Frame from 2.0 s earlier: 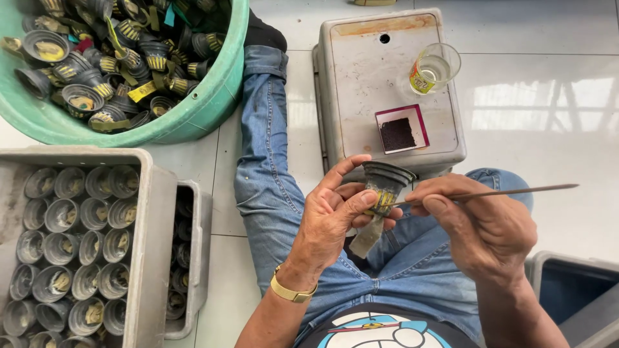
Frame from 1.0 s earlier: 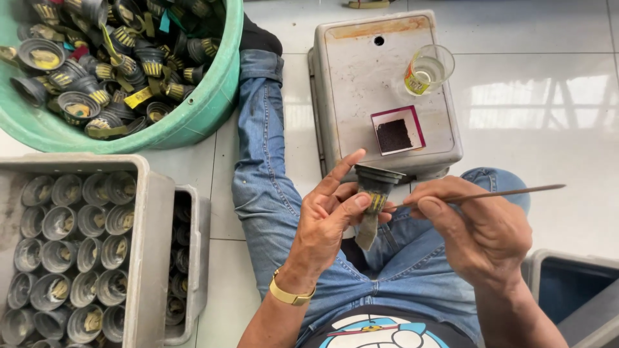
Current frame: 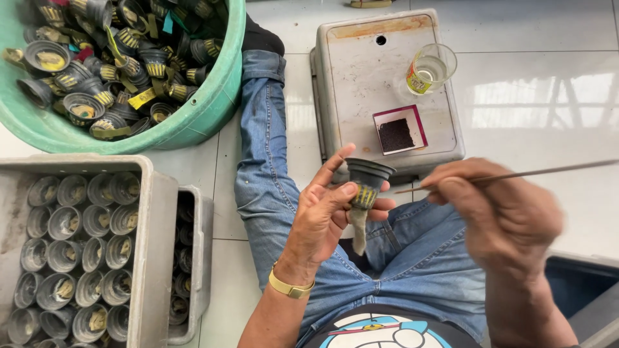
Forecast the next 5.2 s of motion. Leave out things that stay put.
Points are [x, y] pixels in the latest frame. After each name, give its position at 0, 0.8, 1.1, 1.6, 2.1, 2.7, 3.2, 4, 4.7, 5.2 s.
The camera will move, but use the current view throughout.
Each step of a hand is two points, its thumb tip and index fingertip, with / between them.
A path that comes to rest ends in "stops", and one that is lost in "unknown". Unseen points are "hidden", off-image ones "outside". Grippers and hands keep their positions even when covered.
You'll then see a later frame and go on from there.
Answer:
small dark plastic net pot with sponge and wick: [368, 181] [373, 183] [357, 177] [376, 226] [377, 215] [379, 219] [381, 220] [380, 218] [381, 220] [384, 221]
thin wooden stick: [508, 176] [454, 185] [510, 202] [503, 271] [471, 270] [468, 274] [462, 281] [471, 273] [468, 272] [464, 277]
left hand: [352, 184]/[355, 146] [360, 185]/[365, 153] [357, 201]/[336, 136] [374, 241]/[369, 197] [373, 230]/[366, 187] [377, 227]/[379, 196] [381, 223]/[385, 197] [383, 227]/[380, 196] [383, 228]/[384, 199] [379, 226]/[386, 197]
right hand: [450, 175]/[444, 174] [410, 190]/[400, 191] [477, 190]/[467, 182] [433, 241]/[440, 226] [411, 240]/[415, 225] [401, 240]/[405, 223] [397, 237]/[402, 223] [402, 229]/[409, 219] [401, 229]/[408, 216] [395, 232]/[400, 219]

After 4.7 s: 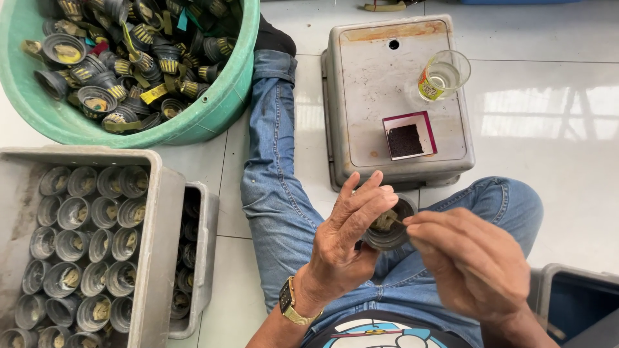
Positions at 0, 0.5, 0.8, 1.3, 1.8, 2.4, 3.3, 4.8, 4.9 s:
small dark plastic net pot with sponge and wick: [390, 222] [392, 223] [393, 225] [391, 218] [390, 219] [407, 254] [341, 175] [354, 182] [353, 180]
thin wooden stick: [479, 277] [474, 282] [482, 261] [481, 256] [503, 252] [479, 212] [504, 37] [477, 51] [505, 45]
left hand: [391, 230]/[394, 201] [387, 228]/[396, 199] [380, 232]/[400, 200] [389, 230]/[394, 195] [384, 232]/[393, 196] [394, 265]/[416, 225] [338, 195]/[342, 165] [343, 198]/[357, 181] [341, 197]/[352, 176]
right hand: [410, 231]/[418, 219] [404, 234]/[410, 222] [411, 226]/[418, 213] [414, 225]/[419, 214] [424, 217]/[430, 208] [443, 217]/[438, 208] [492, 33]/[490, 35] [477, 52]/[480, 45] [484, 44]/[490, 35]

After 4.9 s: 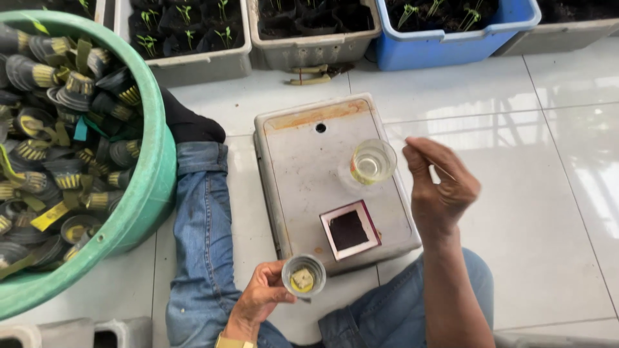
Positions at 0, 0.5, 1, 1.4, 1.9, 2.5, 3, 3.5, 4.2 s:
small dark plastic net pot with sponge and wick: [304, 276] [300, 278] [305, 283] [307, 284] [307, 283] [308, 283] [308, 285] [310, 289] [297, 276]
thin wooden stick: [423, 152] [403, 199] [375, 197] [364, 201] [363, 204] [360, 205] [360, 206] [377, 209] [374, 205]
small square magenta box of dark seeds: [350, 229] [350, 229] [350, 229] [350, 229] [350, 229] [350, 229] [350, 229] [350, 229] [339, 220]
right hand: [404, 149]/[407, 142] [399, 196]/[396, 197] [367, 200]/[367, 196] [357, 206]/[357, 200] [355, 208]/[354, 203] [352, 211]/[351, 205] [353, 211]/[351, 205] [373, 213]/[369, 207] [366, 210]/[365, 203]

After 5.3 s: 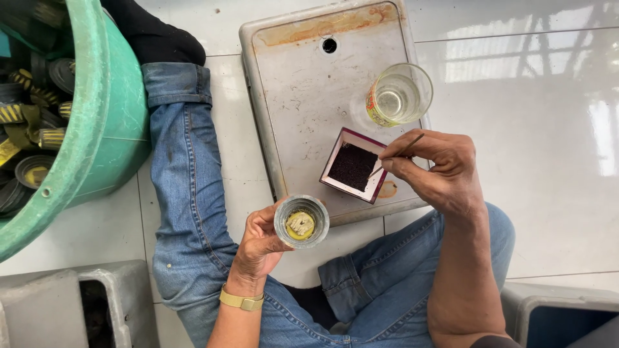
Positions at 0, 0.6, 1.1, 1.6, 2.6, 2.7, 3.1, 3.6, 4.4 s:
small dark plastic net pot with sponge and wick: [302, 221] [304, 226] [303, 224] [296, 212] outside outside outside [326, 347] [329, 346]
thin wooden stick: [396, 157] [394, 157] [423, 148] [437, 134] outside outside [472, 332] [473, 341] outside
left hand: [292, 247]/[298, 203] [292, 250]/[299, 208] [292, 251]/[297, 207] [285, 237]/[283, 191] outside outside outside outside outside
right hand: [387, 161]/[386, 155] [387, 162]/[385, 156] [413, 151]/[415, 142] [453, 121]/[449, 127] outside/[470, 334] [477, 347]/[463, 325] [461, 330]/[447, 312] [459, 335]/[447, 315] outside

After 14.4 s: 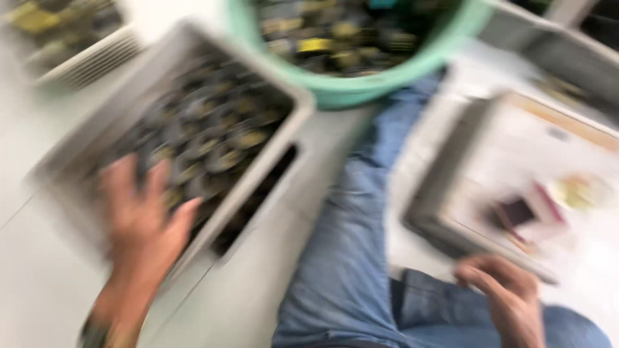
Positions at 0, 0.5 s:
left hand: [196, 207]/[168, 171] [393, 81]/[394, 59]
right hand: [470, 275]/[464, 274] [423, 302]/[422, 303]

